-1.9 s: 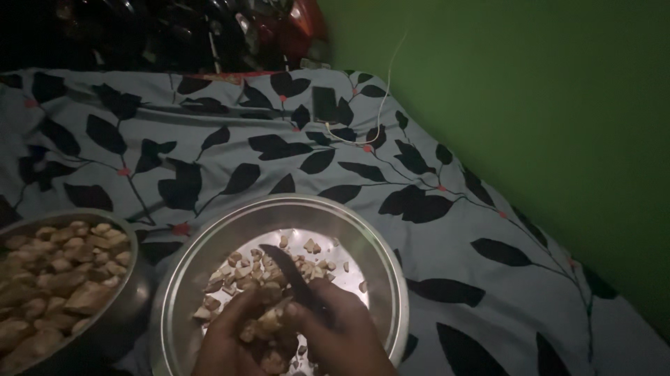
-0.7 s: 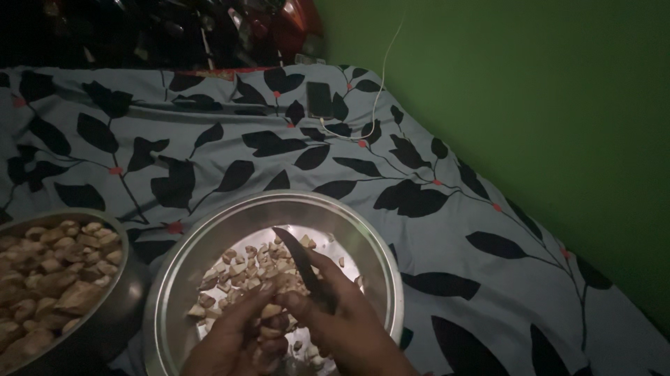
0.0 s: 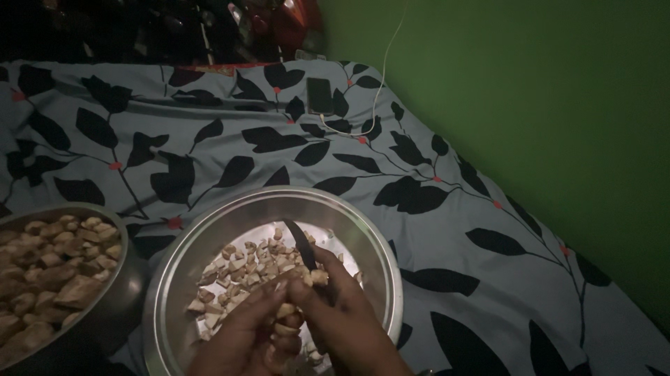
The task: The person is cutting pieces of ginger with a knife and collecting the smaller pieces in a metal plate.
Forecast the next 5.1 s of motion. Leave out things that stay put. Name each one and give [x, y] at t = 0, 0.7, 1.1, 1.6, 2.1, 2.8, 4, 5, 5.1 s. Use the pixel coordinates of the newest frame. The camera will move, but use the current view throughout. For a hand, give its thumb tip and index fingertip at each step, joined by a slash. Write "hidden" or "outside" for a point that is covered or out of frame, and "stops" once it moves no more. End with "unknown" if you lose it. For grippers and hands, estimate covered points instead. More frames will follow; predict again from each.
small dark knife: [311, 264] [302, 259] [299, 260] [297, 264] [299, 259] [293, 279] [302, 261] [313, 274] [301, 270]
handful of ginger pieces: [285, 315] [286, 294] [284, 295] [273, 296] [269, 294] [265, 299] [268, 308] [293, 326] [285, 324]
left hand: [282, 285]/[298, 282] [282, 289]/[290, 281] [285, 292]/[291, 290] [296, 292]/[293, 291] [294, 288]/[291, 291] [286, 296]/[285, 294] [277, 261]/[286, 280] [284, 285]/[299, 295] [279, 286]/[290, 294]
right hand: [298, 282]/[298, 251] [308, 275]/[293, 263] [309, 277]/[296, 265] [310, 276]/[297, 268] [301, 269]/[284, 260] [310, 279]/[286, 281] [287, 277]/[267, 254] [305, 290]/[289, 266] [309, 281]/[293, 265]

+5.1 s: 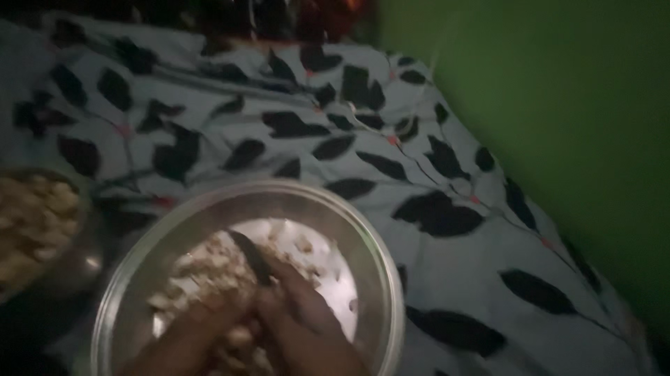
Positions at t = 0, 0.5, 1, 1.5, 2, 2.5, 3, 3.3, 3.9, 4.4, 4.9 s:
small dark knife: [264, 277] [252, 280] [265, 291] [282, 273] [279, 277] [289, 289] [281, 275] [276, 276] [257, 273] [231, 285] [227, 281]
handful of ginger pieces: [240, 335] [219, 334] [222, 317] [239, 333] [241, 333] [241, 335] [247, 339] [241, 334] [214, 339] [189, 324] [191, 337]
left hand: [241, 288]/[256, 299] [226, 302]/[229, 318] [228, 307]/[236, 288] [247, 287]/[256, 307] [242, 276]/[256, 304] [238, 279]/[246, 308] [251, 284]/[258, 307] [242, 288]/[247, 305] [220, 292]/[243, 295] [199, 277]/[222, 285] [197, 277]/[206, 298]
right hand: [267, 295]/[258, 267] [263, 285]/[235, 281] [267, 311]/[261, 270] [271, 290]/[266, 255] [278, 290]/[262, 263] [275, 298]/[265, 267] [283, 289]/[258, 271] [287, 286]/[266, 278] [250, 292]/[249, 267] [210, 291]/[217, 271] [202, 291]/[211, 279]

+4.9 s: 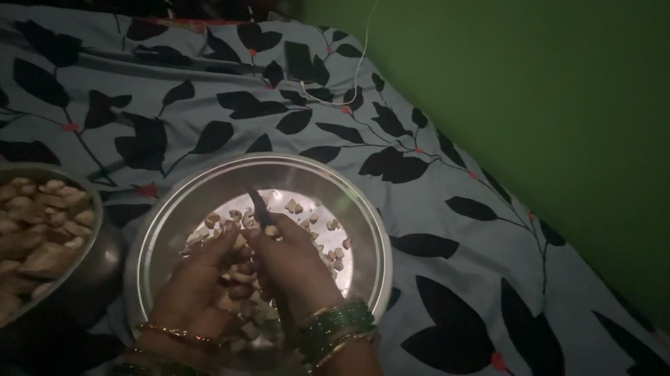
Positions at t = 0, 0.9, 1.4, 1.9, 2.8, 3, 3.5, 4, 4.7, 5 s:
small dark knife: [265, 222] [243, 221] [258, 216] [270, 221] [277, 208] [277, 210] [284, 210] [284, 222] [271, 214] [265, 216]
handful of ginger pieces: [240, 275] [235, 284] [258, 275] [250, 276] [248, 271] [252, 273] [250, 265] [254, 278] [264, 273] [255, 275]
left hand: [233, 230]/[243, 245] [231, 239]/[238, 259] [258, 231]/[271, 241] [252, 237]/[265, 243] [231, 243]/[256, 242] [242, 236]/[267, 237] [239, 235]/[262, 246] [250, 228]/[268, 257] [252, 238]/[269, 253] [245, 237]/[260, 245]
right hand: [251, 231]/[250, 226] [233, 234]/[227, 217] [254, 231]/[247, 221] [262, 227]/[259, 201] [285, 218]/[269, 211] [288, 216]/[272, 216] [300, 210]/[281, 203] [270, 230]/[262, 201] [276, 220]/[258, 212] [266, 233]/[258, 206]

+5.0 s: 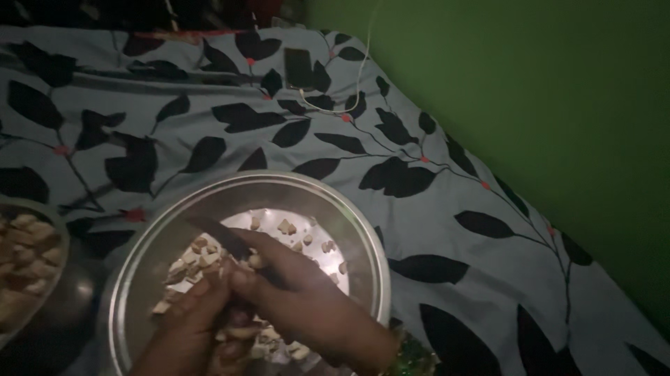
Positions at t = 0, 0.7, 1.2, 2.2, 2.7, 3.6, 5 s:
small dark knife: [243, 253] [263, 244] [276, 249] [240, 259] [242, 245] [242, 249] [265, 248]
handful of ginger pieces: [239, 313] [200, 311] [224, 275] [215, 311] [216, 308] [223, 309] [214, 327]
left hand: [227, 271]/[245, 278] [189, 272]/[209, 267] [217, 266]/[225, 256] [229, 269]/[241, 264] [230, 270]/[239, 261] [233, 268]/[247, 264] [226, 274]/[241, 264]
right hand: [242, 276]/[237, 240] [269, 247]/[252, 230] [251, 255]/[253, 213] [232, 282]/[221, 250] [247, 265]/[231, 244] [245, 268]/[233, 244] [251, 258]/[241, 237]

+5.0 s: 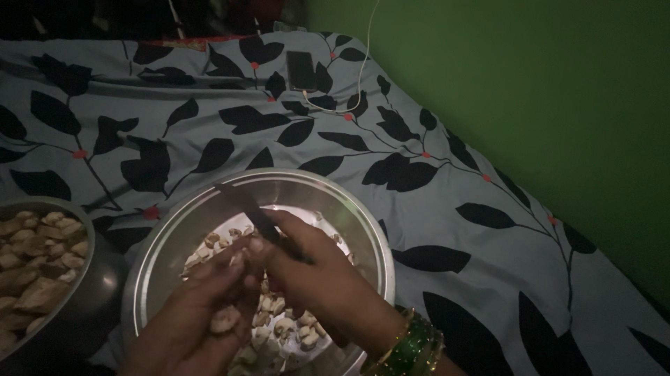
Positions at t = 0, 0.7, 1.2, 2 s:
small dark knife: [272, 233] [254, 239] [264, 224] [268, 228]
handful of ginger pieces: [226, 310] [231, 313] [227, 314] [220, 292]
left hand: [237, 260]/[251, 252] [246, 257]/[259, 262] [243, 256]/[256, 255] [205, 275]/[218, 264]
right hand: [259, 241]/[250, 224] [246, 258]/[235, 237] [264, 239]/[251, 222] [269, 244]/[254, 228]

